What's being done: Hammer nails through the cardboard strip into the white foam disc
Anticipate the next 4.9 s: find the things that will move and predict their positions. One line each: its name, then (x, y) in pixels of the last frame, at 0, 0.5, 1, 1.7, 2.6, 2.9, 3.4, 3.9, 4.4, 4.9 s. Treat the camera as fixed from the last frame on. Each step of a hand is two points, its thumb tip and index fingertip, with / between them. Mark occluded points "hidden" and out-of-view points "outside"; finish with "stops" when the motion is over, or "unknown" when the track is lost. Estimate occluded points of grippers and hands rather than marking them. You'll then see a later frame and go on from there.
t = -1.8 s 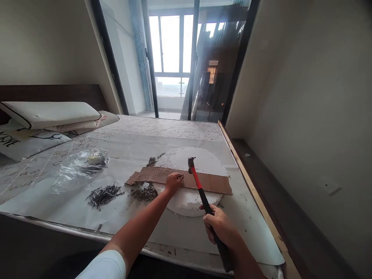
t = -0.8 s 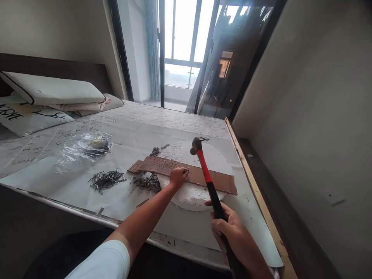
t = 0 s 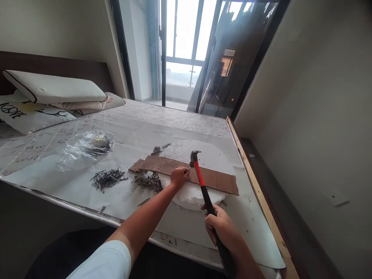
claw hammer with red and black handle: (208, 201) (217, 200) (210, 201) (204, 204) (206, 204) (213, 201) (214, 200) (218, 197) (213, 199) (209, 201)
small metal nail: hidden hidden hidden hidden (152, 188) (185, 173) (192, 168) (191, 171) stops
left hand: (189, 172)/(190, 173) (190, 172)/(191, 172) (187, 172)/(189, 171) (164, 183)/(168, 183) (153, 189)/(155, 189) (184, 172)/(184, 174) (192, 168)/(193, 169) (192, 168)/(193, 171) stops
right hand: (209, 222)/(202, 209) (213, 223)/(207, 209) (210, 223)/(203, 209) (204, 220)/(198, 210) (207, 220)/(199, 209) (212, 216)/(204, 205) (214, 216)/(205, 204) (218, 221)/(208, 204) (215, 222)/(206, 206) (211, 223)/(203, 209)

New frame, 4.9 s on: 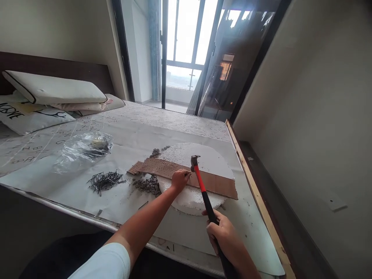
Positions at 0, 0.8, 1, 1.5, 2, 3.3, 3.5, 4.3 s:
claw hammer with red and black handle: (209, 206) (211, 203) (204, 210) (206, 212) (210, 210) (218, 205) (220, 201) (212, 208)
small metal nail: hidden hidden hidden hidden (145, 205) (192, 175) stops
left hand: (191, 174)/(191, 176) (185, 173)/(188, 173) (183, 172)/(185, 172) (158, 185)/(161, 184) (143, 207)/(144, 211) (193, 172)/(193, 174) stops
right hand: (210, 229)/(202, 214) (210, 230)/(203, 213) (205, 232)/(198, 220) (207, 232)/(200, 220) (210, 230)/(203, 217) (220, 224)/(210, 210) (221, 226)/(211, 212) (214, 232)/(206, 219)

